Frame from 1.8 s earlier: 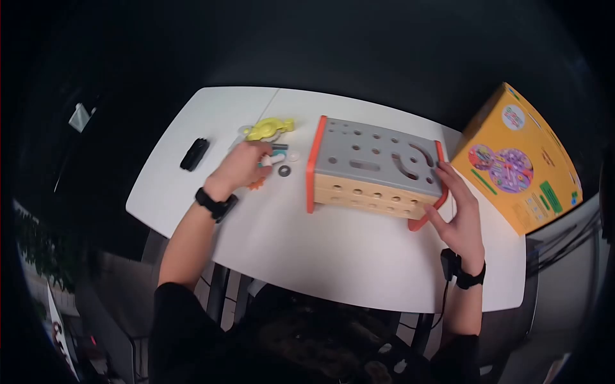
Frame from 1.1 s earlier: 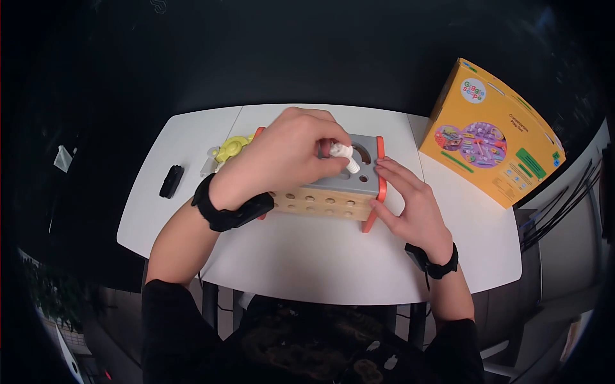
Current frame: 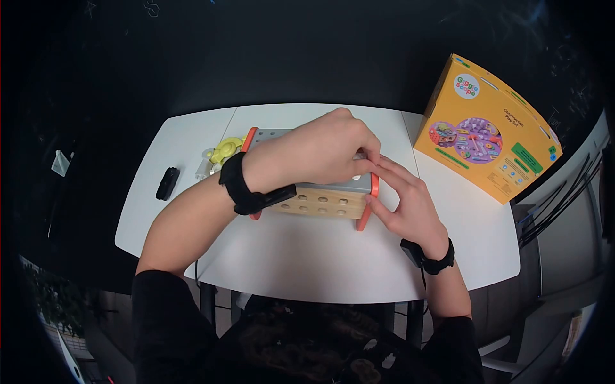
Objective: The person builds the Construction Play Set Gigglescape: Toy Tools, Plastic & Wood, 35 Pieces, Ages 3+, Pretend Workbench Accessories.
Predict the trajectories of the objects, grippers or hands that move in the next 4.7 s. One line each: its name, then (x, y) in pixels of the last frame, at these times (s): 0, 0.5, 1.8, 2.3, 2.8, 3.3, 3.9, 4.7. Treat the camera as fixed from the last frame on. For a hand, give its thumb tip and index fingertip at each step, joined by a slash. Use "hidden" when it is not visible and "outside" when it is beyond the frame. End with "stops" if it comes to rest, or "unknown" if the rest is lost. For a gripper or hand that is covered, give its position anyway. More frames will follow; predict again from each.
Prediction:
left hand: (362, 165)/(370, 160) (353, 157)/(361, 160) (353, 161)/(361, 164) (359, 163)/(356, 163) (354, 162)/(354, 160) (353, 161)/(354, 158) (358, 167)/(353, 160) (362, 172)/(363, 164)

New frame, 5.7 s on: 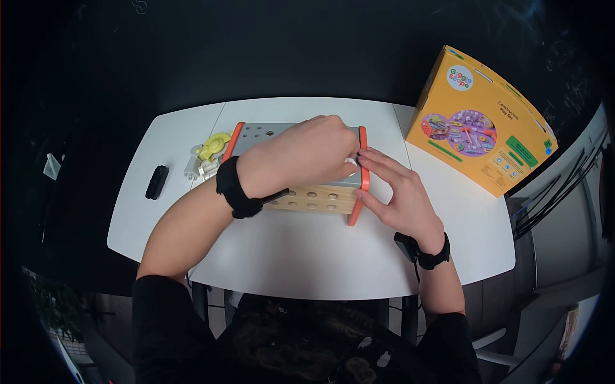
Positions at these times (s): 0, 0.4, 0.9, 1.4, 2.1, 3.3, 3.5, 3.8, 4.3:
wooden toy workbench with orange ends: (301, 174) (302, 173) (301, 173) (299, 172) (295, 172) (312, 164) stops
white toy bolt: (351, 164) (349, 170) (347, 170) (347, 165) (347, 176) stops
gray toy bolt: hidden hidden hidden hidden hidden (225, 159) (229, 159) (226, 154) (284, 198)
left hand: (339, 163)/(337, 157) (353, 161)/(351, 156) (340, 158)/(344, 161) (352, 172)/(352, 162) (330, 167)/(352, 165) (212, 160)/(219, 152) (216, 161)/(223, 153) (216, 160)/(222, 151) (276, 208)/(279, 192)
right hand: (362, 190)/(364, 159) (362, 190)/(363, 159) (362, 190)/(363, 160) (361, 190)/(363, 159) (358, 191)/(363, 159) (350, 223)/(373, 180) stops

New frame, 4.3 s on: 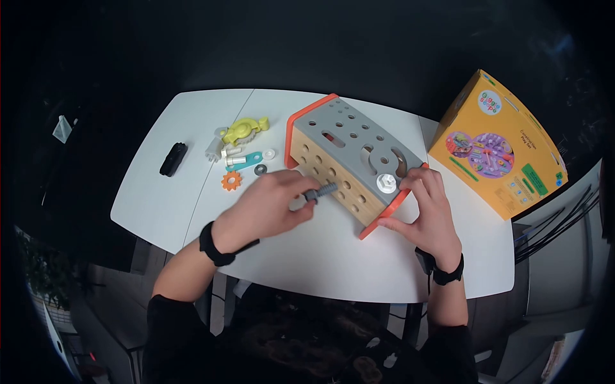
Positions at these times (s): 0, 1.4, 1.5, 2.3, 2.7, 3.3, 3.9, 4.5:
wooden toy workbench with orange ends: (354, 163) (379, 160) (381, 158) (373, 169) (368, 179) (359, 192) stops
white toy bolt: (386, 182) (429, 168) (430, 164) (397, 152) (380, 147) (361, 159) (357, 164) hidden
gray toy bolt: (319, 193) (395, 187) (398, 184) (384, 128) (366, 145) (348, 166) (347, 175) hidden
gray toy nut: (260, 169) (260, 169) (260, 169) (260, 169) (260, 169) (260, 169) (264, 170) (338, 139)
left hand: (309, 202)/(315, 186) (301, 178)/(336, 167) (307, 168)/(342, 165) (309, 171)/(326, 147) (305, 183)/(312, 169) (301, 223)/(301, 214) (260, 172)/(261, 167) (333, 152)/(332, 136)
right hand: (378, 223)/(404, 188) (430, 192)/(422, 188) (429, 190)/(418, 190) (449, 151)/(442, 138) (426, 123)/(420, 125) (379, 110)/(382, 116) (373, 118)/(371, 106) (347, 149)/(348, 129)

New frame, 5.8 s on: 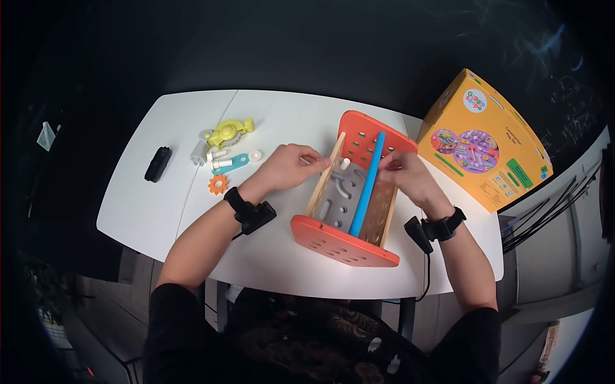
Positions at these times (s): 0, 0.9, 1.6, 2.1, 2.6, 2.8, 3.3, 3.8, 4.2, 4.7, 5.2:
right hand: (379, 174)/(379, 169) (348, 177)/(348, 171) (345, 174)/(347, 171) (345, 173)/(346, 174) (346, 177)/(347, 175) (346, 174)/(346, 174) (344, 173)/(347, 174) (343, 174)/(349, 171) (344, 167)/(344, 173) (343, 169)/(346, 174) (341, 172)/(346, 173)

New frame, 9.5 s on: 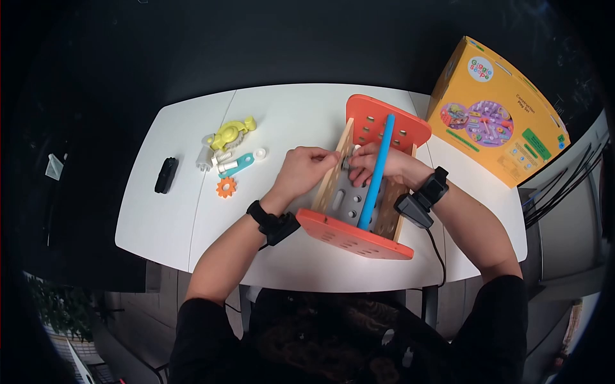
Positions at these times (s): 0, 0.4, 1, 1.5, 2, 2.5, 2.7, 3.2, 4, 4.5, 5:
wooden toy workbench with orange ends: (362, 180) (362, 180) (362, 181) (363, 181) (363, 180) (361, 181) (361, 181) (346, 174) (335, 141) (339, 123) (350, 132)
white toy bolt: (357, 148) (357, 148) (357, 148) (357, 148) (357, 148) (357, 148) (358, 152) (361, 146) (373, 121) (394, 76) (404, 117)
gray toy bolt: (346, 163) (346, 164) (346, 163) (345, 162) (347, 165) (349, 166) (350, 165) (345, 154) (349, 117) (367, 102) (374, 146)
gray toy nut: (346, 163) (346, 164) (346, 163) (345, 162) (344, 165) (345, 165) (345, 164) (342, 152) (349, 114) hidden hidden
left hand: (336, 153)/(332, 155) (336, 153)/(333, 154) (337, 153)/(333, 154) (337, 152)/(332, 154) (337, 152)/(332, 154) (336, 154)/(330, 158) (321, 172)/(324, 163) (280, 190)/(286, 166) (250, 113)/(271, 125) (245, 110)/(268, 101) (283, 151)/(279, 123)
right hand: (348, 156)/(350, 164) (348, 156)/(349, 163) (346, 154)/(349, 167) (345, 159)/(350, 168) (344, 154)/(350, 173) (361, 152)/(367, 164) (392, 145)/(387, 143) (423, 127)/(420, 124) (416, 103)/(392, 113) (425, 136)/(413, 106) (409, 176)/(414, 141)

